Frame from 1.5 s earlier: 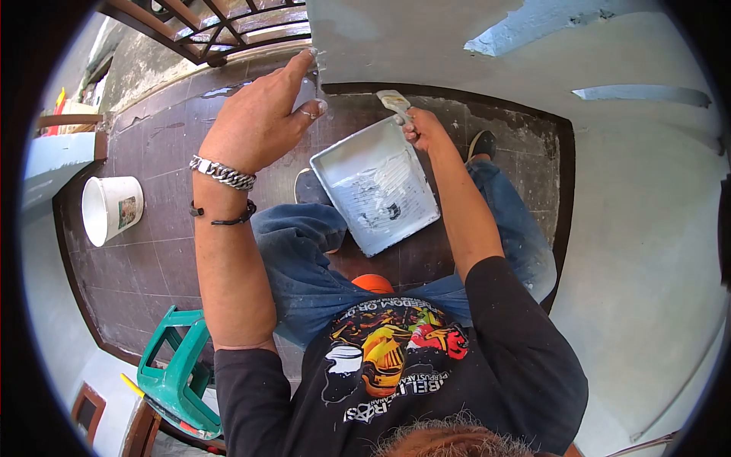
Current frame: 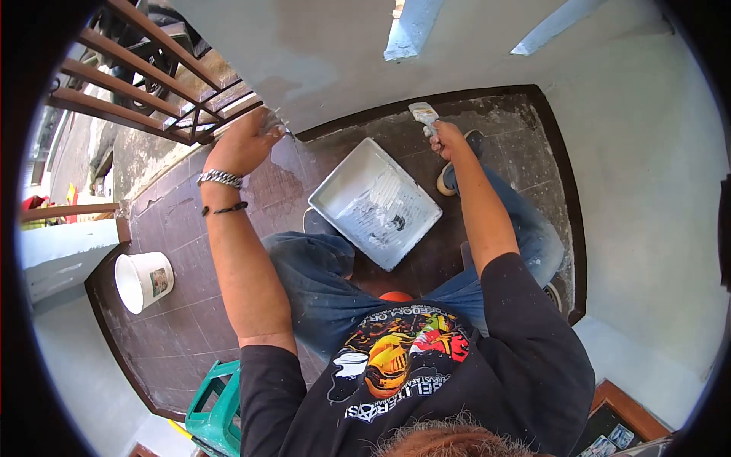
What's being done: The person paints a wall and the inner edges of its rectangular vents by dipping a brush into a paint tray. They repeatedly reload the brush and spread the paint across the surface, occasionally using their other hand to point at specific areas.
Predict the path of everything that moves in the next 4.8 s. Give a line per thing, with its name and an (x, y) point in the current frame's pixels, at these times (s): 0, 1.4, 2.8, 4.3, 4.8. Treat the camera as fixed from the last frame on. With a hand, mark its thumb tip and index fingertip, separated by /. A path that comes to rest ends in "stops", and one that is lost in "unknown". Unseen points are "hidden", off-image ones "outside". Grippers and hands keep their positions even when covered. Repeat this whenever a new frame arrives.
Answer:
paintbrush: (427, 119) (457, 75) (390, 179) (449, 105) (461, 73)
left hand: (280, 130)/(269, 112) (282, 135)/(272, 114) (283, 137)/(271, 110) (281, 149)/(270, 120) (276, 149)/(266, 120)
right hand: (432, 123)/(426, 128) (463, 97)/(452, 97) (402, 191)/(402, 179) (461, 118)/(451, 124) (475, 78)/(471, 86)

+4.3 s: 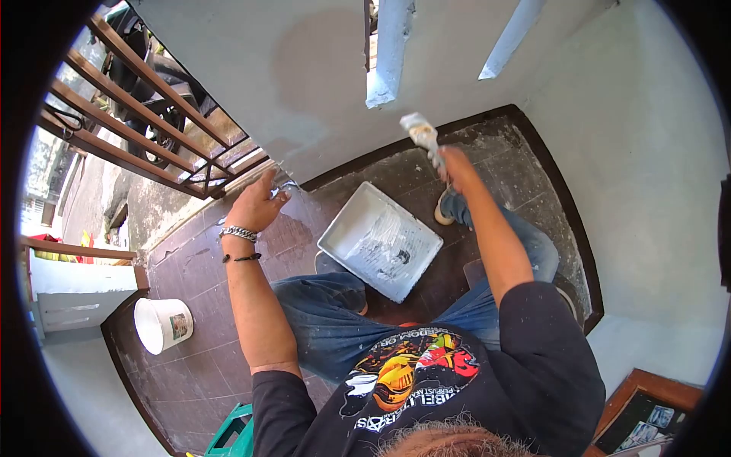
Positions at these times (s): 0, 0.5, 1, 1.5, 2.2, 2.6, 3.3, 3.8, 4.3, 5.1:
paintbrush: (426, 139) (431, 109) (457, 51) outside outside (438, 40) outside outside outside outside
right hand: (439, 149)/(431, 156) (443, 110)/(442, 118) (477, 68)/(475, 75) (470, 32)/(479, 17) outside/(505, 5) (456, 69)/(463, 52) (473, 29)/(482, 13) (482, 1)/outside outside outside

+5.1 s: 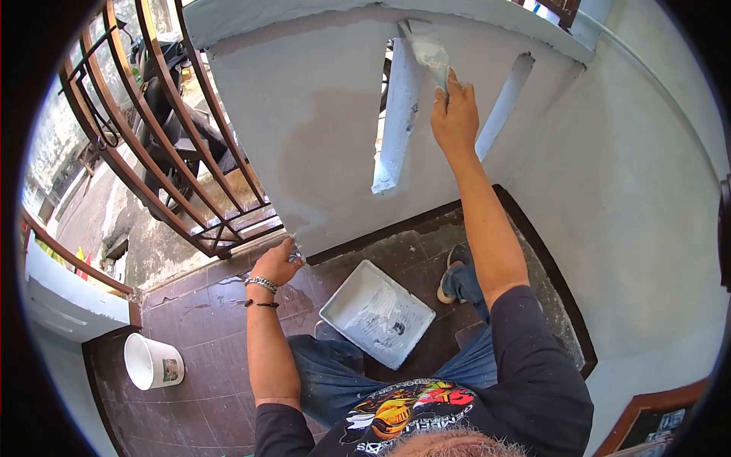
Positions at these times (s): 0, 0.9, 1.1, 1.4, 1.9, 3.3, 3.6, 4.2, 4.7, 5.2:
paintbrush: (432, 56) (444, 96) (455, 111) (462, 85) (457, 90) (423, 195) (432, 141) (424, 219) (412, 303) (411, 309)
left hand: (301, 260)/(292, 239) (302, 260)/(293, 238) (303, 260)/(294, 239) (303, 259)/(294, 237) (302, 259)/(293, 238) (301, 259)/(292, 239) (304, 258)/(295, 237) (303, 259)/(295, 238) (289, 266)/(283, 252) (285, 265)/(279, 258)
right hand: (438, 91)/(449, 69) (453, 130)/(462, 113) (459, 145)/(466, 128) (465, 117)/(471, 105) (462, 122)/(473, 102) (432, 211)/(436, 200) (448, 159)/(453, 151) (430, 238)/(434, 230) (425, 310)/(427, 305) (425, 315)/(425, 308)

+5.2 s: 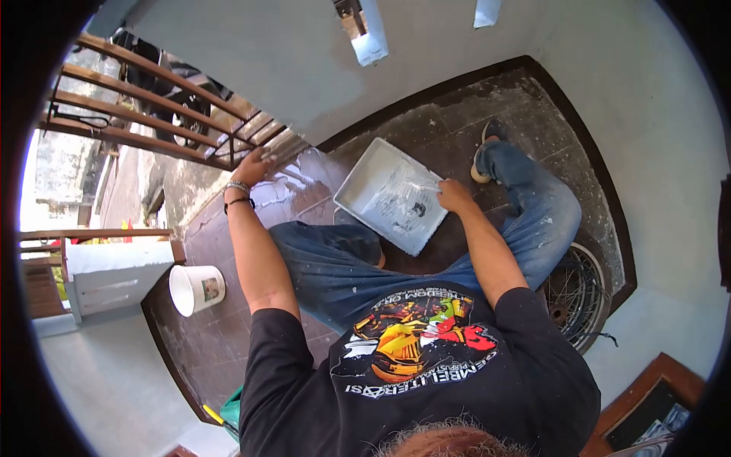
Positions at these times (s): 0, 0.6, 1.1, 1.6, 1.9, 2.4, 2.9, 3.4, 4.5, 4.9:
paintbrush: (423, 187) (412, 177) (393, 179) (403, 185) (403, 187) (400, 180) (415, 173) (414, 152) (424, 164) (423, 115)
white rectangular paint tray: (392, 195) (392, 195) (392, 195) (392, 195) (392, 195) (392, 195) (392, 195) (409, 187) (403, 180) (403, 180)
left hand: (273, 158)/(270, 153) (268, 156)/(261, 143) (267, 160)/(258, 146) (267, 156)/(261, 141) (274, 144)/(269, 128) (277, 146)/(271, 130) (315, 134)/(310, 119) (392, 200)/(386, 204) (336, 172)/(330, 156) (343, 176)/(340, 154)
right hand: (438, 194)/(440, 187) (426, 185)/(427, 181) (408, 187)/(406, 183) (416, 194)/(420, 194) (412, 198)/(419, 194) (409, 193)/(418, 190) (424, 186)/(432, 190) (416, 166)/(422, 171) (432, 177)/(432, 185) (431, 128)/(430, 137)

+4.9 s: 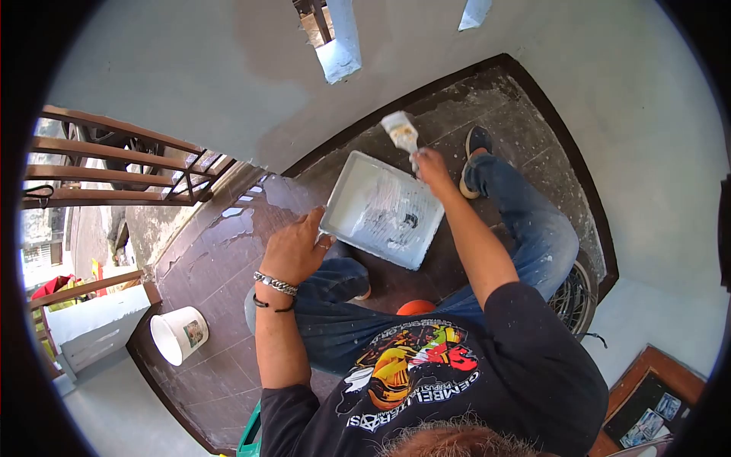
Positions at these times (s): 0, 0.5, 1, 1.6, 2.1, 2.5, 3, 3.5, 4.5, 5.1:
paintbrush: (404, 137) (409, 92) outside outside outside outside outside outside outside (446, 136)
left hand: (330, 239)/(321, 211) (332, 236)/(322, 208) (334, 238)/(325, 212) (338, 235)/(327, 212) (343, 235)/(332, 209) (343, 234)/(333, 210) (344, 232)/(333, 210) (343, 231)/(334, 208) (347, 226)/(340, 201) (342, 215)/(336, 192)
right hand: (414, 153)/(413, 162) (418, 94)/(418, 102) (462, 21)/(462, 33) outside outside outside (438, 31)/(437, 3) outside (410, 49)/(407, 23) (453, 172)/(455, 168)

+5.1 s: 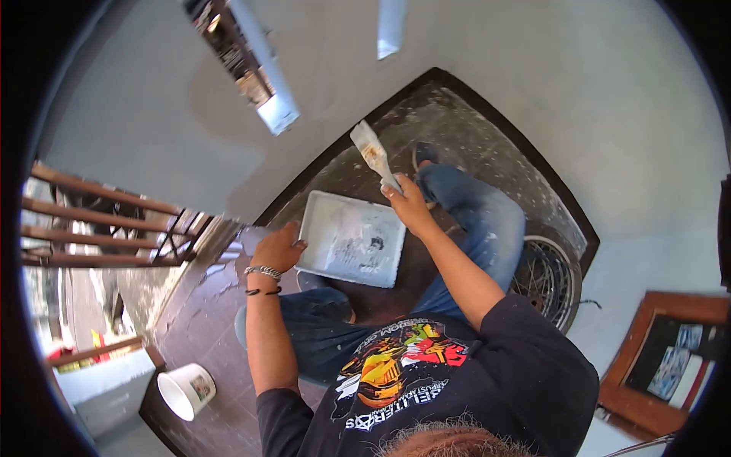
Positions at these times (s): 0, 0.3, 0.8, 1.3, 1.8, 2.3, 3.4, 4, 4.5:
paintbrush: (375, 157) (539, 146) (514, 196) (501, 197) (517, 194) (421, 193) (297, 213) (305, 209) (308, 207)
white rectangular paint tray: (352, 238) (352, 238) (352, 238) (352, 238) (352, 238) (352, 238) (352, 238) (352, 238) (373, 232)
left hand: (302, 243)/(294, 225) (371, 258)/(377, 228) unknown
right hand: (387, 185)/(389, 182) (524, 183)/(521, 174) (504, 215)/(501, 212) (493, 217)/(492, 217) (511, 221)/(502, 210) (413, 240)/(402, 236) (444, 219)/(445, 211) (438, 218)/(440, 211) (435, 205)/(437, 199)

